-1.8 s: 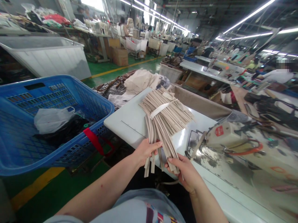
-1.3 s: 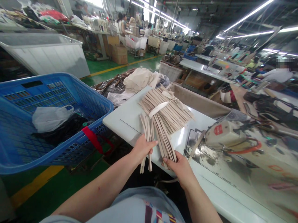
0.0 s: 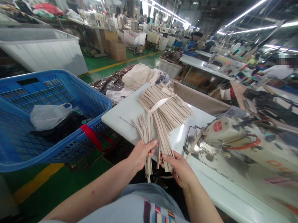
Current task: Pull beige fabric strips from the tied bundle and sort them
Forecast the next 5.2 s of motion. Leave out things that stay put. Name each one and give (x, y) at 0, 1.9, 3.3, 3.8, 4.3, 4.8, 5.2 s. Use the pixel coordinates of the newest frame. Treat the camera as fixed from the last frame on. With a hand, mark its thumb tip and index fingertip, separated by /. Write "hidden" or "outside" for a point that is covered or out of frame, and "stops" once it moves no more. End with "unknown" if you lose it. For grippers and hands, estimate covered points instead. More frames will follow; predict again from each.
bunch of beige fabric strips: (147, 145) (147, 148) (144, 151) (143, 149) (149, 146) (147, 148) (145, 145)
left hand: (159, 140)/(156, 143) (158, 151)/(153, 146) (151, 147)/(155, 144) (154, 145)/(155, 147) (163, 147)/(158, 146) (157, 145)/(157, 143) (155, 143)/(154, 140)
right hand: (162, 154)/(161, 153) (156, 157)/(155, 152) (163, 156)/(162, 156) (164, 155)/(163, 155) (163, 155)/(161, 154) (164, 156)/(163, 155) (166, 153)/(163, 155)

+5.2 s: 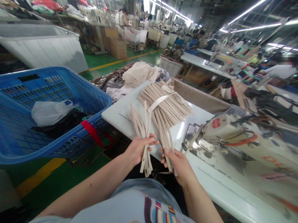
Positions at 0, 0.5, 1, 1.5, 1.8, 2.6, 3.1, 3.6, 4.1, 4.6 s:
bunch of beige fabric strips: (144, 141) (149, 143) (148, 143) (149, 143) (149, 143) (150, 145) (147, 144) (140, 141) (139, 144) (133, 143)
bunch of beige fabric strips: (165, 139) (163, 140) (163, 139) (163, 139) (164, 138) (163, 138) (163, 137) (159, 132) hidden hidden
left hand: (154, 139)/(153, 136) (162, 141)/(159, 142) (161, 142)/(158, 143) (162, 144)/(159, 146) (158, 143)/(158, 143) (160, 144)/(160, 144) (158, 143)/(158, 141) (148, 136)/(148, 138) (147, 139)/(146, 138) (140, 138)/(139, 135)
right hand: (165, 148)/(161, 150) (160, 151)/(160, 154) (163, 149)/(159, 152) (161, 152)/(160, 153) (164, 149)/(163, 154) (161, 151)/(159, 153) (161, 149)/(158, 152) (165, 148)/(167, 149) (152, 145)/(150, 148) (158, 126)/(158, 125)

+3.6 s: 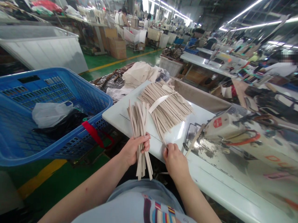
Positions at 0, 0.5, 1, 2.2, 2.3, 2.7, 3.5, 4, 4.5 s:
bunch of beige fabric strips: (141, 141) (140, 145) (135, 144) (149, 147) (148, 147) (149, 148) (150, 149) (146, 149) (149, 148)
few beige fabric strips: hidden hidden hidden (164, 149) (163, 148) (164, 145) (163, 135) (161, 131) (159, 130)
left hand: (150, 137)/(149, 138) (149, 140)/(148, 138) (142, 138)/(141, 136) (158, 143)/(157, 141) (158, 143)/(157, 142) (157, 145)/(157, 142) (159, 145)/(156, 143) (153, 143)/(152, 139) (156, 141)/(155, 141)
right hand: (167, 149)/(168, 149) (154, 146)/(151, 149) (159, 127)/(159, 125) (163, 159)/(163, 160) (162, 155)/(162, 156) (162, 151)/(160, 155) (170, 148)/(164, 148) (163, 140)/(165, 143) (163, 143)/(167, 148)

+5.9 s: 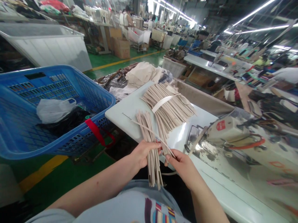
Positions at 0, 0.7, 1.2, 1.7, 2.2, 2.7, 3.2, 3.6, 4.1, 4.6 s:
bunch of beige fabric strips: (151, 149) (152, 147) (152, 146) (148, 148) (140, 144) (147, 141) (143, 144) (141, 144) (147, 141) (148, 144)
few beige fabric strips: (154, 134) (151, 139) (149, 134) (148, 128) (148, 119) hidden hidden hidden hidden hidden
left hand: (161, 146)/(160, 143) (165, 144)/(161, 143) (163, 142)/(162, 138) (156, 146)/(156, 141) (146, 138)/(145, 134) (154, 134)/(155, 133) (149, 139)/(148, 132) (147, 138)/(146, 134) (155, 137)/(154, 133) (156, 137)/(155, 136)
right hand: (167, 155)/(165, 157) (166, 163)/(164, 163) (167, 163)/(164, 165) (174, 133)/(170, 139) (165, 132)/(165, 133) (161, 142)/(158, 138) (163, 131)/(166, 124) (162, 130)/(161, 129) (163, 147)/(162, 148) (170, 135)/(167, 137)

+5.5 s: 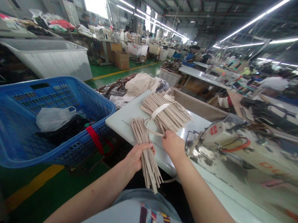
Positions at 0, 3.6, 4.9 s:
right hand: (166, 136)/(167, 137) (198, 169)/(193, 154) (166, 124)/(171, 118)

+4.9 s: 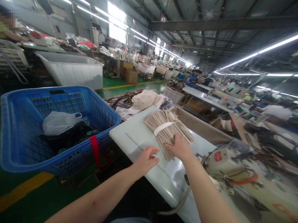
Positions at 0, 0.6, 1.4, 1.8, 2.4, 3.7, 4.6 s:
tied bundle of beige strips: (168, 129) (169, 129) (164, 131) (158, 135) (157, 134) (160, 135) (160, 135)
left hand: (158, 159)/(158, 151) (171, 131)/(170, 126) (153, 135)/(151, 136) (149, 136)/(152, 131) (162, 154)/(164, 154) (163, 147)/(166, 149) (158, 172)/(158, 172)
right hand: (169, 143)/(174, 137) (165, 147)/(171, 136) (155, 151)/(159, 144) (156, 147)/(159, 144) (169, 150)/(169, 149) (168, 196)/(163, 187) (159, 185)/(157, 180)

